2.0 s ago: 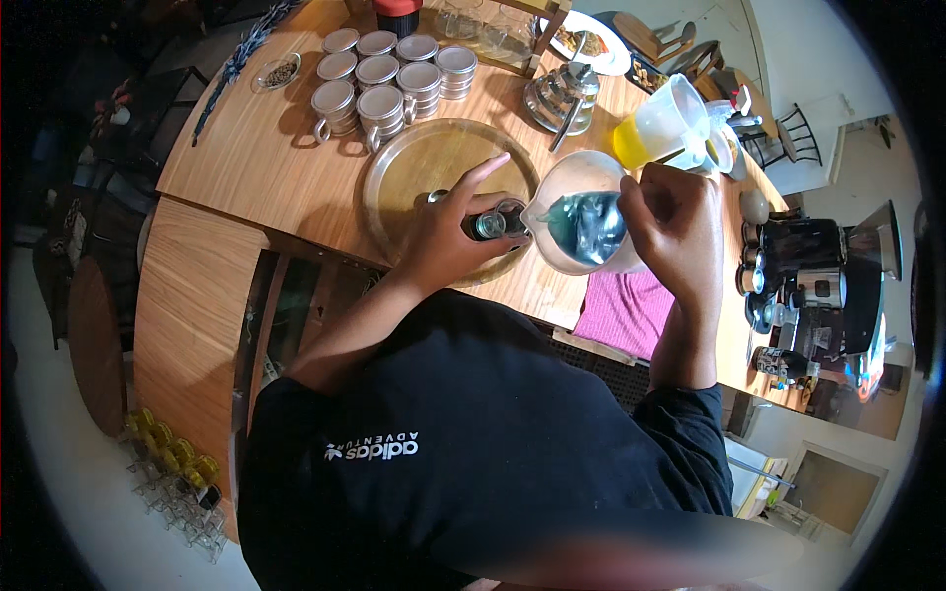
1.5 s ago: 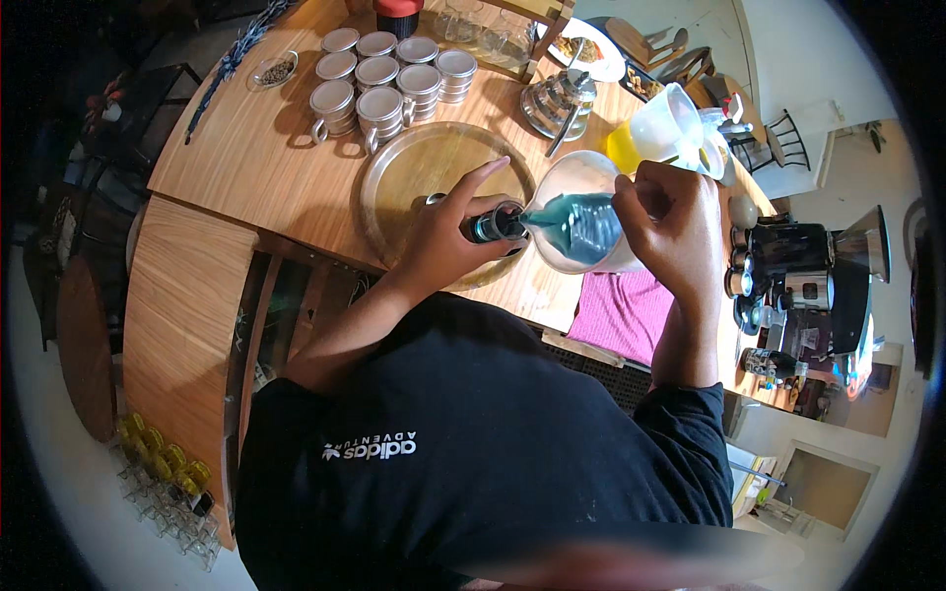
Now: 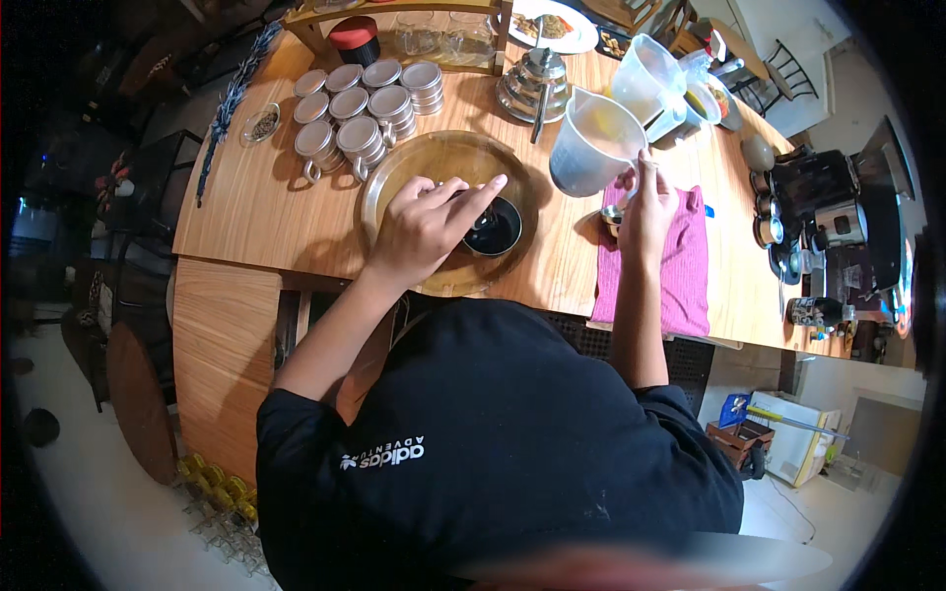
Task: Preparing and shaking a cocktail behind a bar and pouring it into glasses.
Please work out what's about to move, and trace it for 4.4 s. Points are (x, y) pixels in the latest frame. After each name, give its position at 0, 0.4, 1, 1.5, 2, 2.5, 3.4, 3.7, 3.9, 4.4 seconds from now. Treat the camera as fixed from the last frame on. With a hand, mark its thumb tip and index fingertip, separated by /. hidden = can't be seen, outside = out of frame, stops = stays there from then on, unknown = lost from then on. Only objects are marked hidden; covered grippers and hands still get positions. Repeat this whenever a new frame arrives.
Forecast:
small clear shot glass: (464, 201) (461, 192) (528, 210) (577, 226) (573, 201) (581, 202) stops
steel shaker strainer top: (612, 220) (619, 220) (626, 219) (630, 219) (652, 251) (564, 236) (478, 218) (473, 221) (469, 226) (483, 226)
left hand: (465, 220)/(499, 175) (484, 218)/(506, 197) (486, 216)/(508, 190) (596, 244)/(587, 207) (588, 211)/(575, 183) (498, 276)/(443, 219) (524, 247)/(529, 214) (521, 257)/(512, 209) (518, 257)/(512, 209) (525, 263)/(511, 214)
right hand: (644, 155)/(629, 157) (622, 154)/(604, 163) (617, 168)/(626, 164) (600, 219)/(638, 196) (622, 250)/(660, 220) (531, 260)/(546, 198) (479, 240)/(509, 189) (484, 243)/(507, 204) stops

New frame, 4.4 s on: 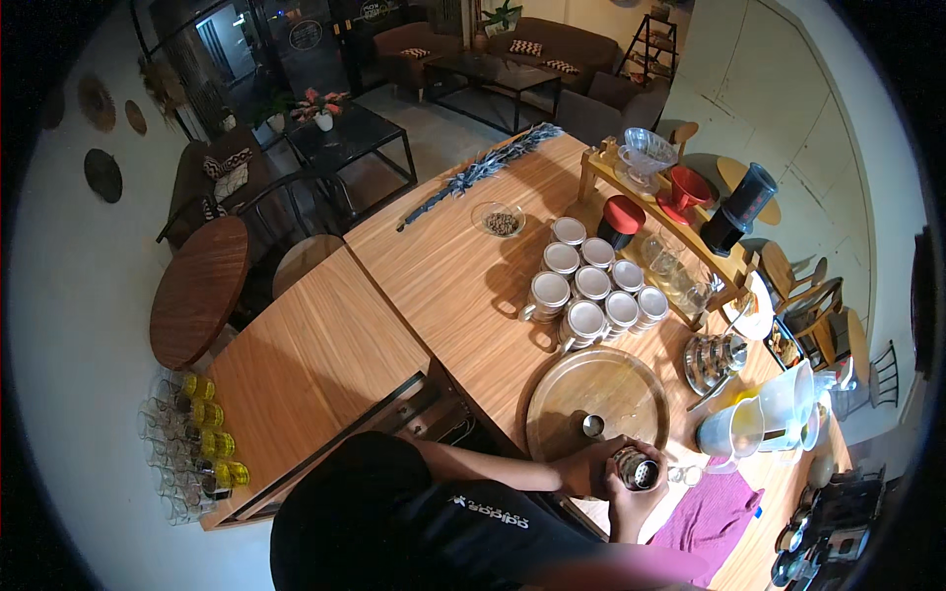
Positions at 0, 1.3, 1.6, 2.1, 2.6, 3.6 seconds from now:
steel cocktail shaker body: (619, 471) (624, 490) (613, 487) (568, 463) (547, 438) (565, 483)
steel shaker strainer top: (637, 470) (617, 468) (602, 457) (563, 416) (567, 416) hidden
small steel shaker cap: (593, 426) (593, 426) (593, 426) (621, 406) (584, 412) hidden
left hand: (623, 495)/(639, 454) (600, 510)/(623, 449) (606, 483)/(606, 435) (573, 461)/(556, 386) (561, 450)/(574, 373) (559, 489)/(601, 444)
right hand: (611, 466)/(640, 450) (655, 475)/(636, 435) (614, 417)/(616, 394) (608, 421)/(618, 381) (583, 433)/(589, 384) (540, 485)/(611, 380)

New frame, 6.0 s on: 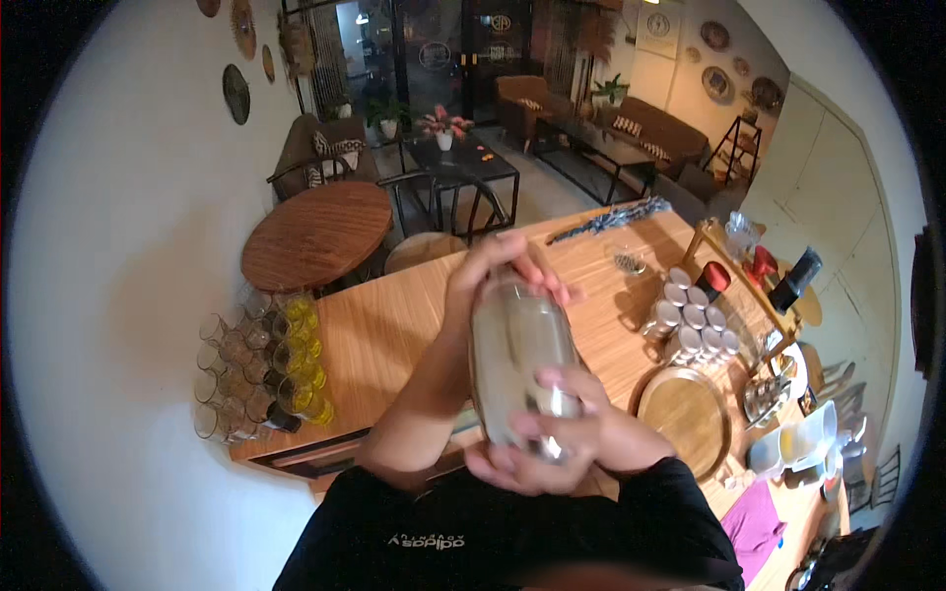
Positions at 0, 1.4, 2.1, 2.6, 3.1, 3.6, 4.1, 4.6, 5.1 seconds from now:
steel cocktail shaker body: (528, 387) (504, 343) (541, 316) (568, 322) (574, 286) (533, 245) (544, 245) (511, 231) (535, 248)
steel shaker strainer top: (511, 297) (488, 269) (514, 249) (523, 237) (534, 211) hidden hidden hidden hidden
small steel shaker cap: (504, 275) (482, 244) (502, 224) (507, 207) (517, 181) hidden hidden hidden hidden
left hand: (497, 214)/(517, 257) (511, 432)/(495, 257) (563, 333)/(510, 244) (474, 254)/(519, 215) (559, 285)/(533, 230) (486, 287)/(513, 216) (498, 213)/(586, 170) (473, 255)/(513, 195) (535, 309)/(532, 250)
right hand: (492, 396)/(486, 346) (518, 424)/(529, 294) (553, 369)/(531, 257) (532, 307)/(551, 267) (572, 274)/(566, 203) (537, 240)/(502, 153) (567, 260)/(492, 209) (556, 292)/(507, 188) (604, 301)/(523, 185)

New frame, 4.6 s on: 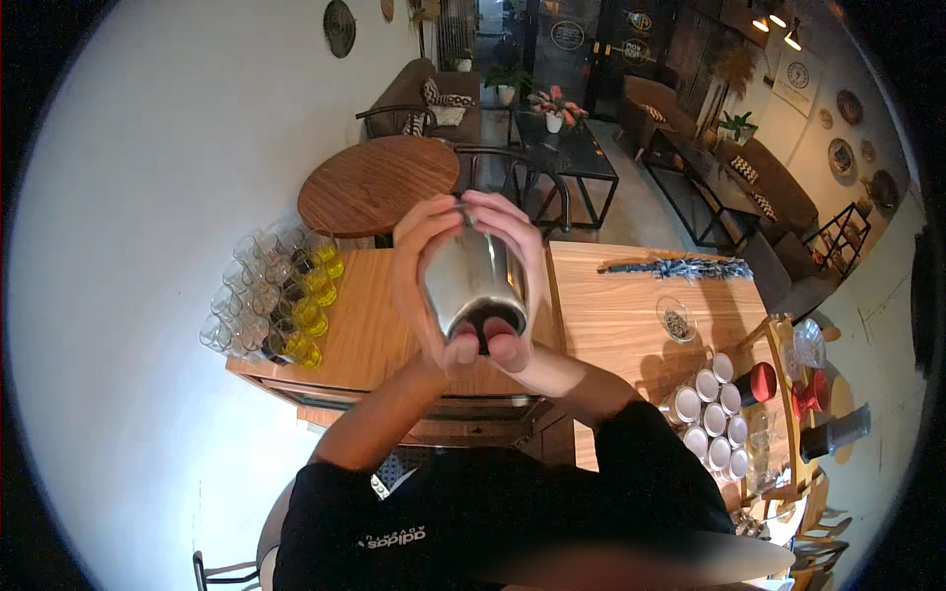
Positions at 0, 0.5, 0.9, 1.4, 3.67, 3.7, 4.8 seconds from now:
steel cocktail shaker body: (476, 288) (479, 322) (517, 382) (478, 325) (424, 285) (436, 317) (308, 275)
left hand: (435, 298)/(493, 246) (467, 382)/(483, 320) (519, 328)/(499, 275) (490, 324)/(443, 219) (408, 277)/(420, 230) (402, 297)/(409, 244) (280, 254)/(243, 209)
right hand: (489, 378)/(495, 234) (517, 421)/(496, 241) (523, 382)/(494, 225) (488, 324)/(461, 164) (429, 403)/(399, 264) (447, 401)/(415, 265) (297, 289)/(316, 227)

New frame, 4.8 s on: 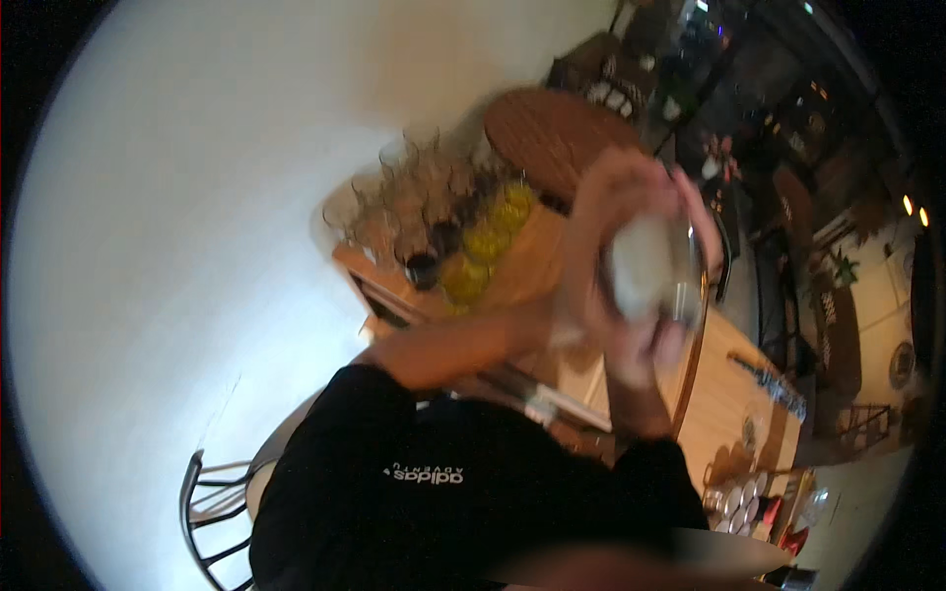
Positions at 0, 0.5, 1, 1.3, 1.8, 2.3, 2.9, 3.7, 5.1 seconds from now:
steel cocktail shaker body: (653, 276) (657, 331) (623, 311) (624, 350) (601, 364) (587, 347) (555, 323) (575, 353) (595, 400)
steel shaker strainer top: hidden (658, 199) (638, 248) (645, 309) (621, 342) (608, 330) (561, 302) (586, 336) (608, 385)
small steel shaker cap: hidden (652, 155) (644, 213) (653, 283) (650, 300) (616, 281) (560, 243) hidden (634, 342)
left hand: (676, 252)/(652, 156) (652, 280)/(665, 192) (609, 360)/(656, 325) (656, 349)/(684, 274) (659, 313)/(685, 285) (633, 299)/(642, 299) (581, 253)/(595, 243) (605, 308)/(586, 299) (660, 342)/(663, 331)
right hand: (584, 258)/(639, 206) (572, 250)/(620, 224) (664, 301)/(624, 264) (634, 357)/(621, 292) (604, 363)/(605, 315) (589, 343)/(594, 297) (528, 314)/(557, 266) (553, 335)/(586, 305) (582, 409)/(595, 344)

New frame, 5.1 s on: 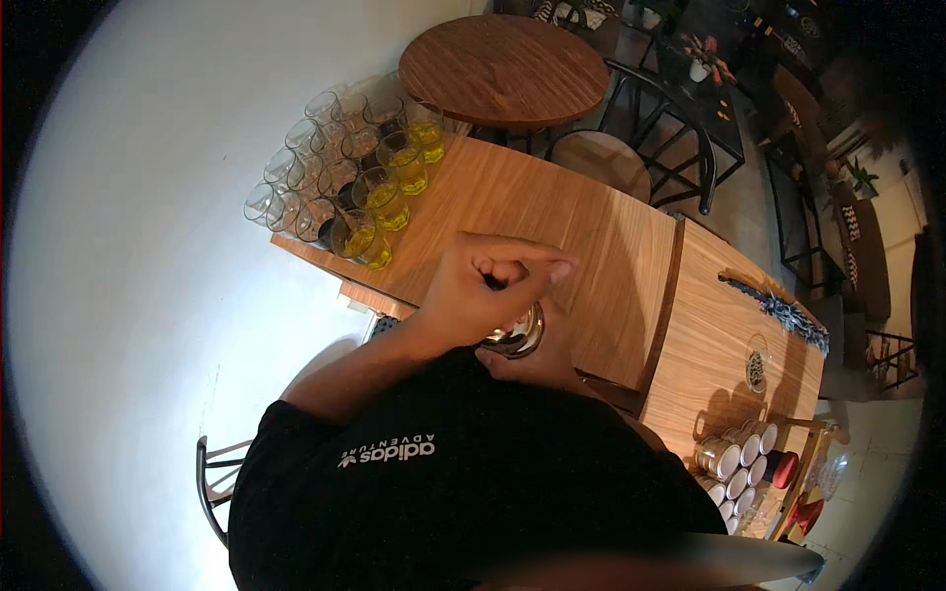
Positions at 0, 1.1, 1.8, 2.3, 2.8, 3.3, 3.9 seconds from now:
steel cocktail shaker body: (510, 346) (562, 317) (575, 321) (575, 321) (575, 321) (575, 321) hidden
steel shaker strainer top: (514, 329) (568, 304) (575, 298) (575, 298) (575, 298) (575, 298) hidden
small steel shaker cap: (498, 281) (570, 293) (582, 289) (582, 289) (582, 289) (582, 289) hidden
pink striped cloth: hidden outside outside outside outside outside (588, 303)
left hand: (557, 275)/(566, 260) (587, 298)/(614, 274) (607, 524)/(617, 526) outside outside (594, 589)/outside (554, 338)/(578, 261)
right hand: (481, 359)/(499, 280) (535, 302)/(579, 279) (567, 550)/(600, 543) outside outside (545, 565)/(554, 568) (561, 320)/(573, 310)

